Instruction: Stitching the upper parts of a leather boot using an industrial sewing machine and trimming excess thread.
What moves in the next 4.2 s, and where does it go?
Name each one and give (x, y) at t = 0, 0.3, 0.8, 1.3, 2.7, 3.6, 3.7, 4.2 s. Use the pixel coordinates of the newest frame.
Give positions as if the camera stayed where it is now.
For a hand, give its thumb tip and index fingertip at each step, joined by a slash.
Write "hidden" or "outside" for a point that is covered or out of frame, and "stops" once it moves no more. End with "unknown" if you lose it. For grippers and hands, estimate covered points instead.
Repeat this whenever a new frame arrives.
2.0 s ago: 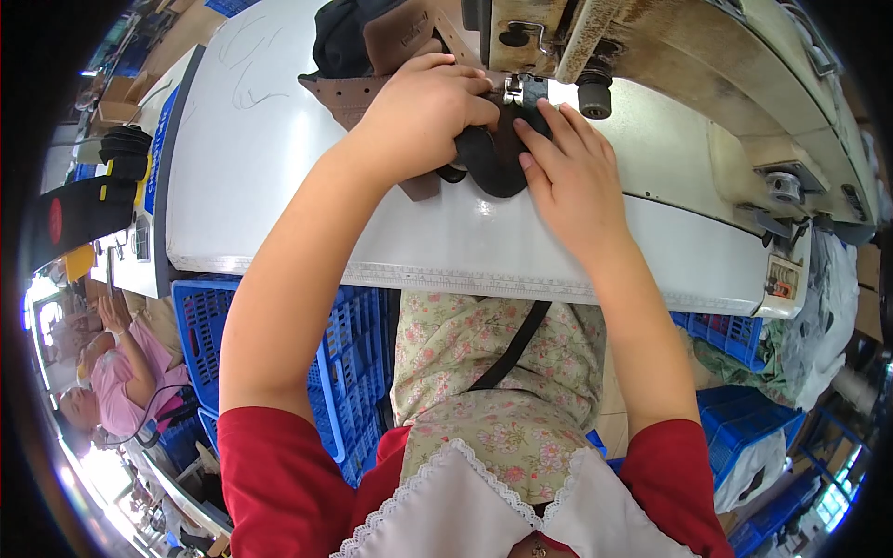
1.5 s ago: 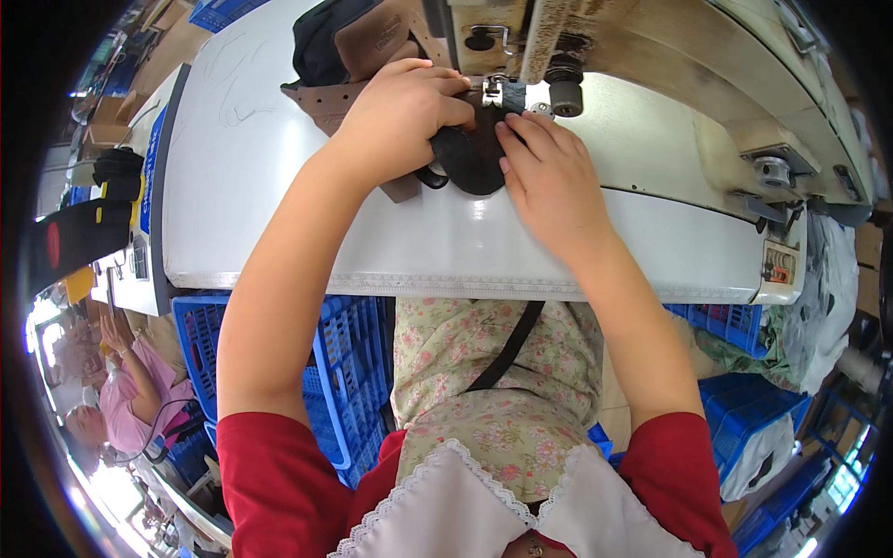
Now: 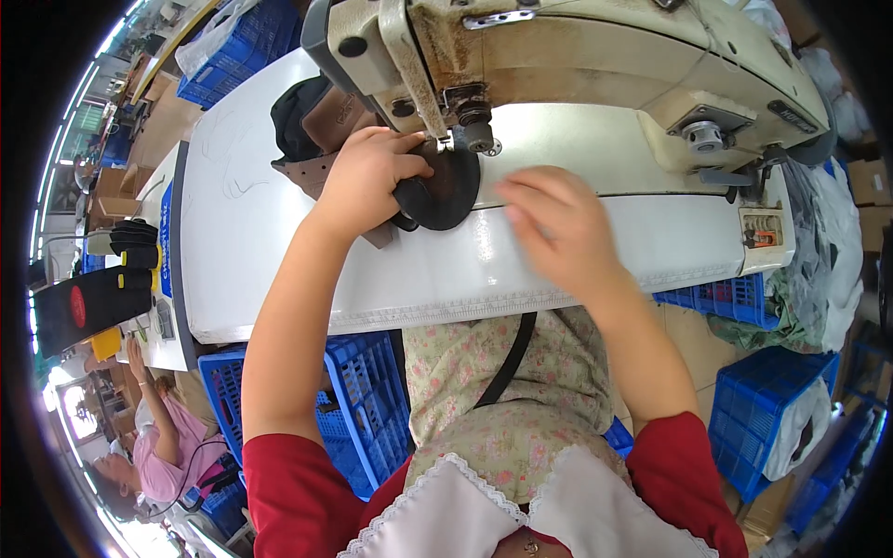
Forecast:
brown leather boot upper with black lining: (374, 156) (369, 161) (364, 159) (346, 147) (344, 185) (355, 124) (354, 128) (363, 131)
orange-handled thread snips: (762, 236) (762, 235) (762, 234) (588, 267) (737, 220) hidden hidden hidden
left hand: (403, 183)/(425, 169) (394, 189)/(414, 170) (391, 187)/(412, 171) (381, 190)/(402, 175) (349, 197)/(357, 187) (420, 187)/(425, 173) stops
right hand: (519, 211)/(513, 192) (748, 222)/(746, 213) (759, 238)/(760, 230) (599, 243)/(577, 208) (710, 231)/(720, 214) (364, 169)/(438, 80) (370, 144)/(442, 61) (472, 161)/(468, 116)

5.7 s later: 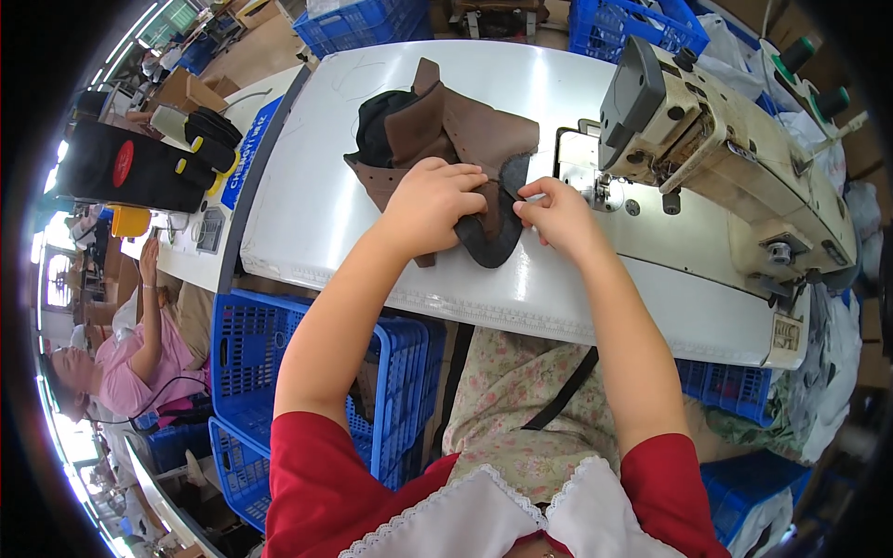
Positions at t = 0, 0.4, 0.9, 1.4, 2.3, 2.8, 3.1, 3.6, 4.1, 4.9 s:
brown leather boot upper with black lining: (440, 153) (441, 154) (436, 143) (436, 146) (431, 152) (435, 150) (437, 153) (438, 152) (436, 150) (389, 180)
orange-handled thread snips: hidden (558, 194) (539, 189) (532, 185) (549, 170) (545, 161) (543, 155) (557, 168) (543, 156) (773, 308)
left hand: (450, 221)/(475, 212) (457, 207)/(478, 192) (438, 165)/(457, 142) (441, 164)/(457, 143) (387, 174)/(401, 160) (396, 182)/(411, 163) (408, 184)/(422, 168) (410, 186)/(424, 167) (413, 185)/(423, 172) (323, 160)/(324, 153)
right hand: (516, 208)/(522, 199) (540, 202)/(552, 191) (526, 199)/(531, 177) (524, 197)/(528, 178) (526, 180)/(529, 173) (528, 175)/(535, 159) (525, 167)/(531, 149) (543, 176)/(550, 160) (526, 165)/(533, 150) (774, 319)/(781, 313)

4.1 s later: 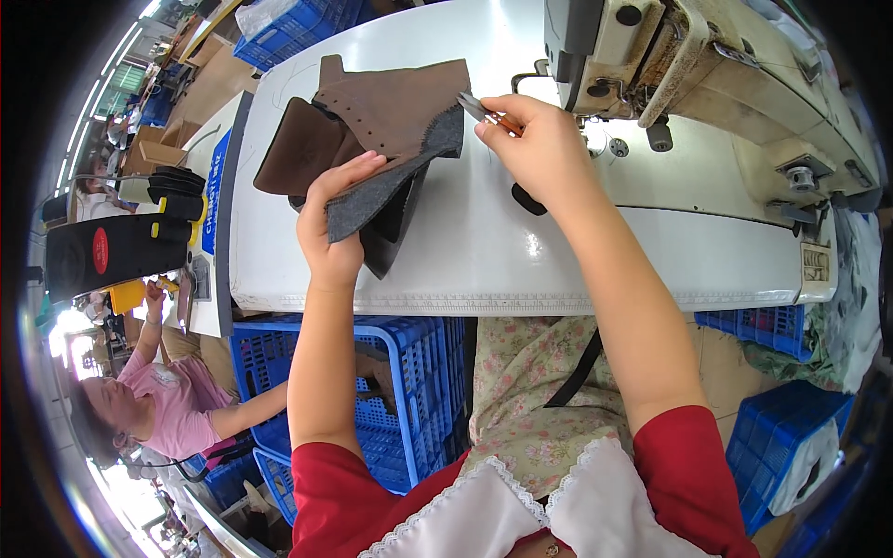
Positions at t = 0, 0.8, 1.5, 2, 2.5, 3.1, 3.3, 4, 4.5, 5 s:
brown leather boot upper with black lining: (370, 144) (338, 186) (362, 203) (354, 263) (425, 278) (433, 274) (432, 271) (432, 260) (434, 214) (417, 170)
orange-handled thread snips: (488, 114) (799, 236) (816, 264) stops
left hand: (354, 189)/(366, 170) (259, 193)/(267, 182) (289, 209)/(295, 177) (336, 441)/(298, 227) (501, 315)/(467, 237) (507, 306)/(502, 247) (513, 304)/(508, 247) (497, 332)/(502, 279) (493, 281)/(511, 238) (428, 257)/(446, 177)
right hand: (481, 127)/(487, 108) (802, 248)/(808, 241) (655, 307)/(658, 250) (441, 322)/(408, 282) (520, 301)/(500, 276) (537, 252)/(522, 248) (542, 250)/(528, 248) (506, 217)/(526, 223) (529, 167)/(525, 182) (517, 166)/(495, 176)

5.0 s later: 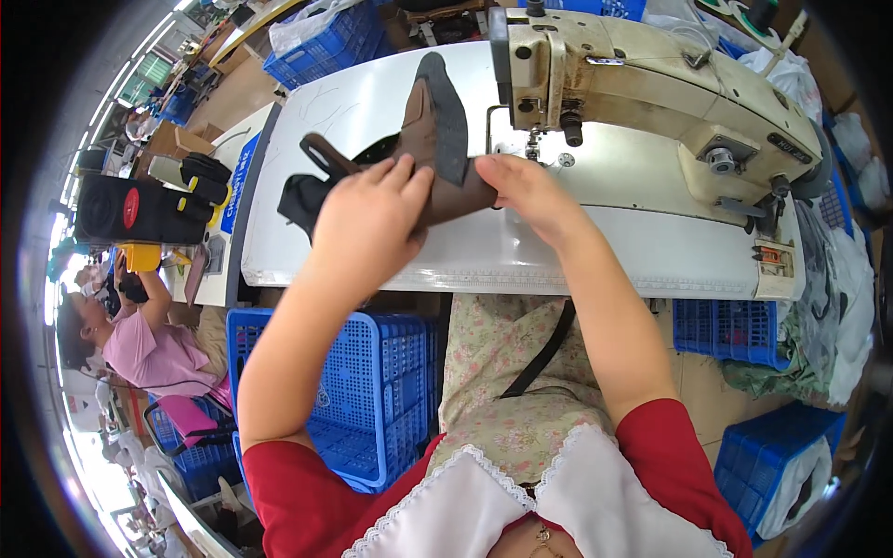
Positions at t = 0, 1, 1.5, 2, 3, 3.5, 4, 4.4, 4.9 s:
brown leather boot upper with black lining: (405, 165) (401, 185) (417, 195) (444, 201) (458, 194) (451, 210) (457, 213) (462, 215) (474, 215)
left hand: (407, 229)/(424, 170) (437, 250)/(439, 213) (449, 275)/(452, 239) (482, 258)/(487, 223) (503, 305)/(504, 278) (499, 177)/(461, 127) (489, 153)/(472, 149) (490, 148)/(464, 146) (501, 139)/(494, 129)
right hand: (472, 162)/(462, 176) (506, 189)/(503, 195) (489, 207)/(494, 220) (530, 187)/(532, 175) (509, 216)/(508, 198) (510, 215)/(509, 197) (517, 215)/(524, 194) (523, 207)/(530, 191) (532, 200)/(543, 180)

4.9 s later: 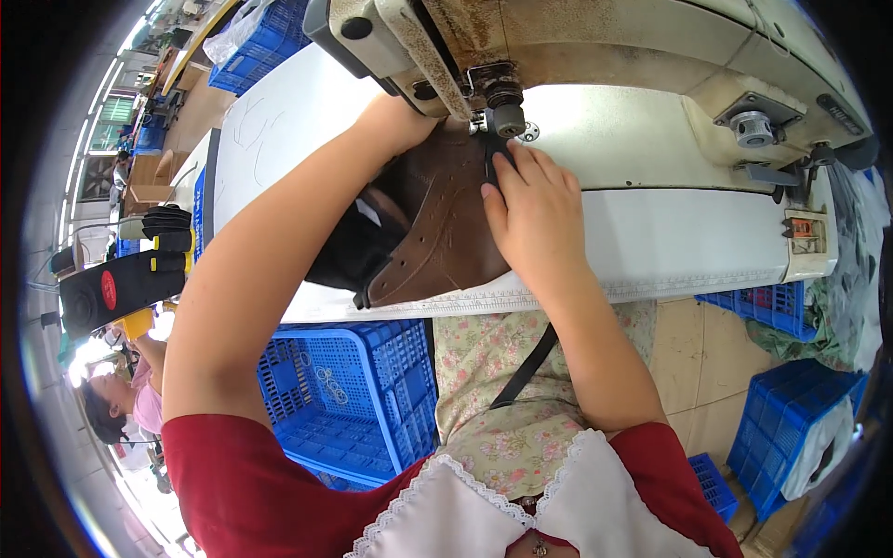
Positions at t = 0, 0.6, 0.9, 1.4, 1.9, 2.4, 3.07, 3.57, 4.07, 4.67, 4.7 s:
brown leather boot upper with black lining: (426, 216) (423, 214) (423, 215) (424, 215) (422, 216) (422, 216) (403, 199) (410, 189) stops
left hand: (445, 111)/(438, 98) (454, 135)/(447, 112) (451, 131)/(434, 110) (457, 129)/(433, 109) (458, 127)/(440, 107) (460, 128)/(445, 105) (474, 271)/(474, 218) (470, 245)/(470, 203) (470, 244)/(471, 204) (461, 265)/(473, 220) (461, 265)/(474, 220)
right hand: (487, 191)/(498, 161) (486, 193)/(500, 165) (494, 189)/(501, 157) (502, 186)/(508, 152) (504, 183)/(506, 150) (500, 186)/(498, 158) (496, 180)/(496, 156) (501, 179)/(495, 156) (510, 175)/(496, 153) (508, 186)/(495, 157) (508, 187)/(495, 158)

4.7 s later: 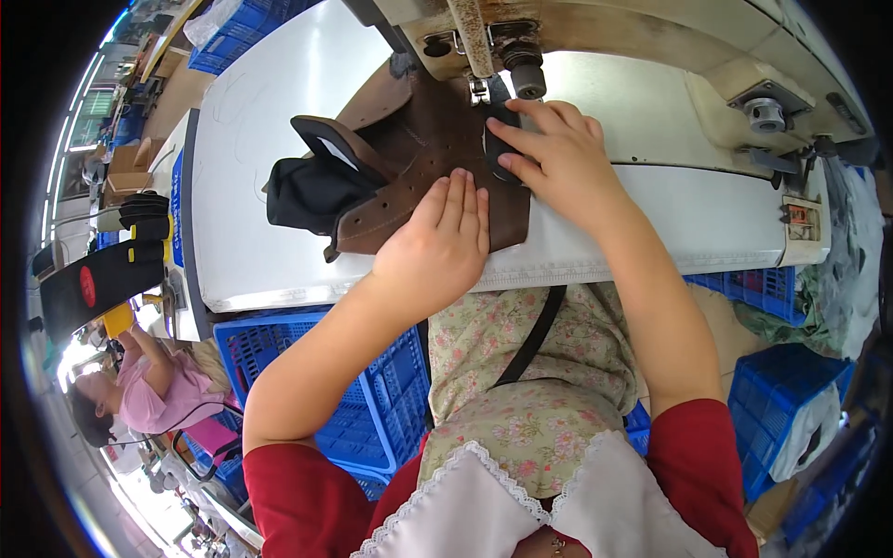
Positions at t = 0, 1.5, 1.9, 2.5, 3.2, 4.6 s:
brown leather boot upper with black lining: (412, 160) (406, 163) (406, 162) (406, 162) (408, 157) (408, 132)

